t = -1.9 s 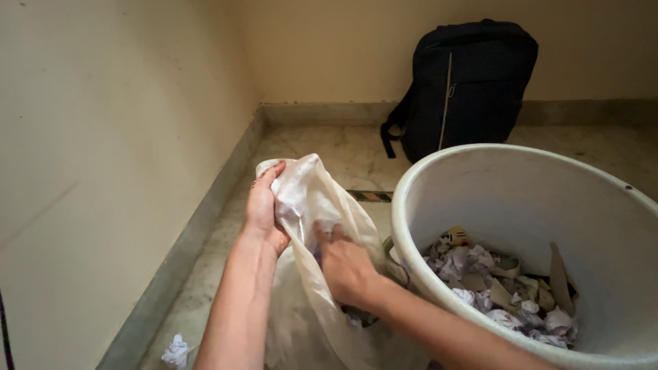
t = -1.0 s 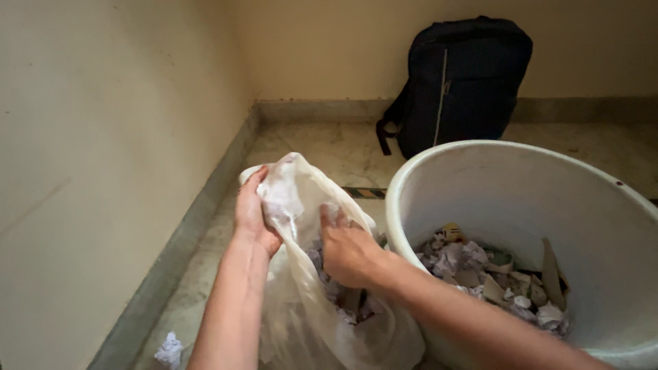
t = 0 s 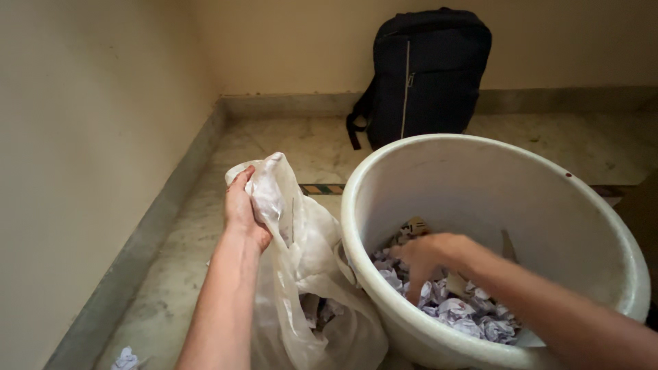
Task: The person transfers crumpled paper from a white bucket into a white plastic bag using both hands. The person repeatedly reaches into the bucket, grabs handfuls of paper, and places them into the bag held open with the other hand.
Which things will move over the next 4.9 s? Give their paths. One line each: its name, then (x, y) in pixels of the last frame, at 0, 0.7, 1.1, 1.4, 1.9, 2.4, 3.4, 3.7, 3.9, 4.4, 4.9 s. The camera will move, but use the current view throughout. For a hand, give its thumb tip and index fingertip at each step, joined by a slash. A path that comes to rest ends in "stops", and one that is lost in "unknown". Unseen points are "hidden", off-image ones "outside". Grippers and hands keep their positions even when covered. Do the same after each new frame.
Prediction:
white plastic bag: (303, 269) (302, 269) (303, 268) (302, 271) (297, 267) (297, 268) (288, 276) (296, 272) stops
handful of crumpled white paper: hidden hidden (411, 296) (423, 287) (426, 231) (308, 208) (294, 235) (290, 243) stops
left hand: (250, 167)/(269, 163) (250, 168)/(270, 165) (249, 170)/(268, 165) (250, 171)/(269, 167) (245, 168)/(260, 162) (247, 154)/(263, 150) (235, 163)/(246, 161) (241, 167)/(251, 164) (245, 170)/(257, 166) (255, 172)/(264, 169) (251, 173)/(261, 170)
right hand: (417, 308)/(397, 255) (415, 324)/(403, 279) (426, 316)/(413, 298) (425, 302)/(422, 291) (418, 230)/(427, 231) (288, 187)/(290, 206) (304, 256)/(282, 229) (373, 202)/(366, 213) (435, 195)/(437, 203) (449, 302)/(451, 262) (462, 318)/(474, 306)

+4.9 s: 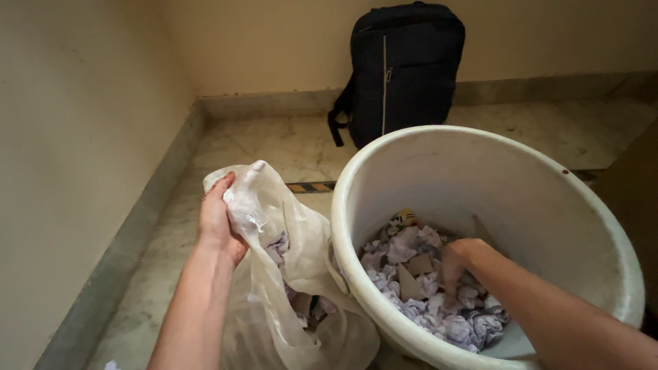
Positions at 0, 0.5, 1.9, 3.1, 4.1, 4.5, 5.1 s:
handful of crumpled printed paper: hidden (463, 273) (268, 232) (285, 260) stops
left hand: (231, 175)/(241, 172) (226, 179)/(241, 174) (229, 167)/(246, 164) (217, 178)/(232, 174) (246, 180)/(257, 176) (250, 177)/(262, 173) (247, 175)/(261, 171)
right hand: (452, 309)/(463, 297) (477, 279)/(472, 267) (250, 248)/(253, 227) (274, 239)/(279, 227) (392, 299)/(382, 238) (394, 318)/(374, 271) (374, 312)/(364, 281)

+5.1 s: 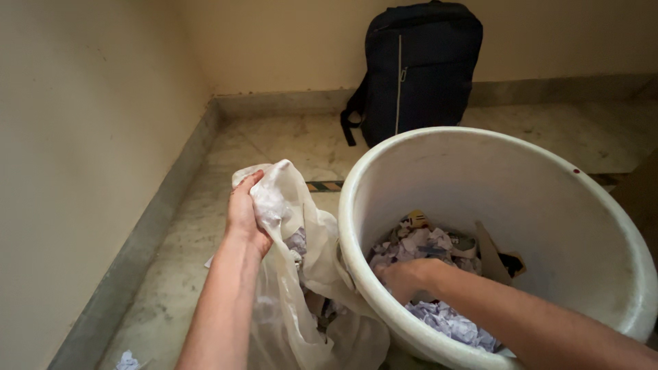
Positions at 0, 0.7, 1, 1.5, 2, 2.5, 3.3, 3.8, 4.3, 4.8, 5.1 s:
handful of crumpled white paper: hidden hidden (393, 297) (399, 263) (415, 231) (410, 219) (411, 210) (425, 193) (426, 185) (422, 188) (394, 135)
left hand: (259, 172)/(272, 168) (257, 175)/(272, 169) (258, 175)/(272, 171) (255, 175)/(272, 171) (249, 177)/(263, 173) (245, 178)/(263, 175) (247, 179)/(261, 174) (247, 179)/(265, 176) (247, 179)/(261, 175) (243, 179)/(261, 175) (242, 176)/(258, 170)
right hand: (382, 313)/(372, 281) (385, 322)/(373, 305) (377, 315)/(368, 302) (397, 258)/(396, 244) (401, 203)/(407, 211) (401, 227)/(405, 219) (385, 201)/(400, 211) (417, 185)/(420, 203) (402, 167)/(416, 200) (411, 162)/(413, 195) (394, 100)/(395, 134)

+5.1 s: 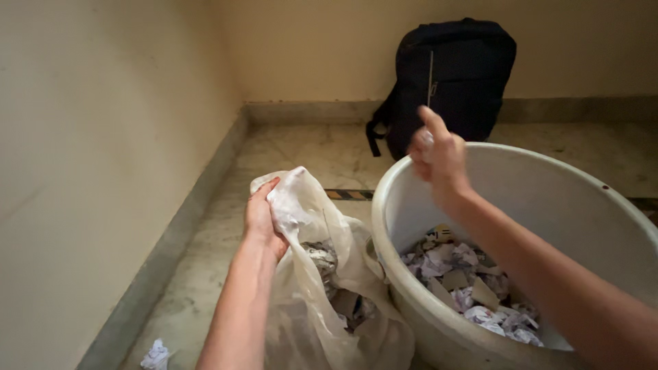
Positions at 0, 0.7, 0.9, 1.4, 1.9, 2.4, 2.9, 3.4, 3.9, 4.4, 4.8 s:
handful of crumpled white paper: (427, 147) (304, 222) (307, 224) hidden hidden hidden hidden hidden hidden hidden hidden
handful of crumpled paper scraps: hidden hidden hidden hidden hidden hidden hidden (455, 286) (441, 280) (458, 287) (467, 278)
left hand: (277, 179)/(292, 175) (275, 166)/(289, 166) (275, 167)/(289, 165) (266, 175)/(273, 169) (269, 173)/(284, 169) (282, 176)/(294, 171) (285, 178)/(297, 173) (281, 175)/(296, 171) stops
right hand: (429, 113)/(427, 146) (299, 237)/(312, 213) (311, 238)/(306, 210) (329, 296)/(303, 250) (362, 201)/(344, 211) (460, 219)/(468, 219) (449, 298)/(461, 248) (443, 318)/(446, 291) (443, 295)/(453, 283) (451, 305)/(465, 280) (457, 277)/(466, 274)

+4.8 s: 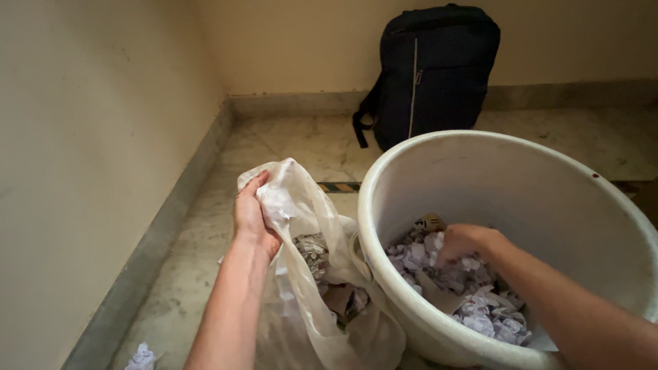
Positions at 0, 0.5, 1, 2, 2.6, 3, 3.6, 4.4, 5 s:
handful of crumpled paper scraps: (458, 267) (437, 253) (447, 251) (298, 246) (319, 240) (328, 237) hidden hidden hidden
left hand: (265, 174)/(279, 168) (265, 173)/(281, 169) (266, 175)/(280, 170) (255, 163)/(264, 161) (275, 158)/(288, 156) (263, 159)/(268, 151) (245, 169)/(256, 162) (270, 179)/(280, 172) (264, 180)/(274, 173)
right hand: (448, 266)/(456, 263) (432, 257)/(445, 251) (433, 239)/(440, 198) (270, 223)/(275, 234) (306, 232)/(311, 209) (326, 254)/(309, 220) (313, 215)/(304, 221) (425, 246)/(444, 209) (443, 280)/(459, 230)

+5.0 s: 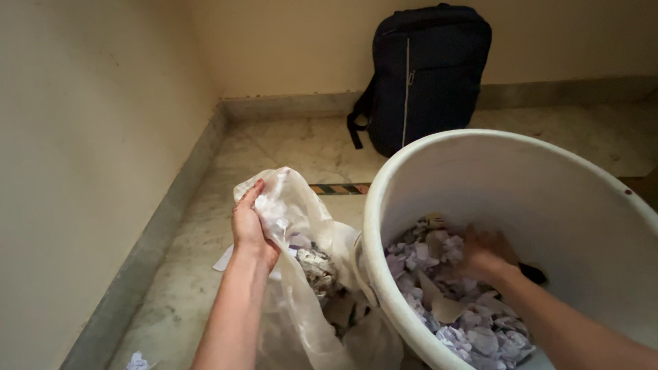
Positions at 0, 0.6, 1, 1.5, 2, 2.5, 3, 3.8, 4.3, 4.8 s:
white plastic bag: (311, 277) (311, 277) (312, 279) (312, 279) (314, 281) (316, 280) (314, 280) (304, 285) (307, 278) (295, 283)
handful of crumpled white paper: (452, 250) (449, 253) (445, 258) (451, 261) (461, 235) (425, 169) (353, 135) (303, 226) (334, 241) hidden
left hand: (261, 184)/(271, 176) (262, 182)/(275, 176) (263, 183)/(274, 176) (260, 182)/(272, 176) (262, 184)/(275, 177) (263, 183)/(274, 177) (261, 182)/(273, 173) (256, 171)/(270, 164) (260, 159)/(271, 152) (224, 169)/(238, 162)
right hand: (446, 280)/(460, 229) (443, 286)/(448, 231) (444, 294)/(436, 251) (446, 274)/(444, 256) (458, 231)/(457, 227) (419, 183)/(429, 175) (333, 154)/(344, 137) (299, 232)/(302, 214) (307, 281)/(298, 248) (293, 253)/(297, 235)

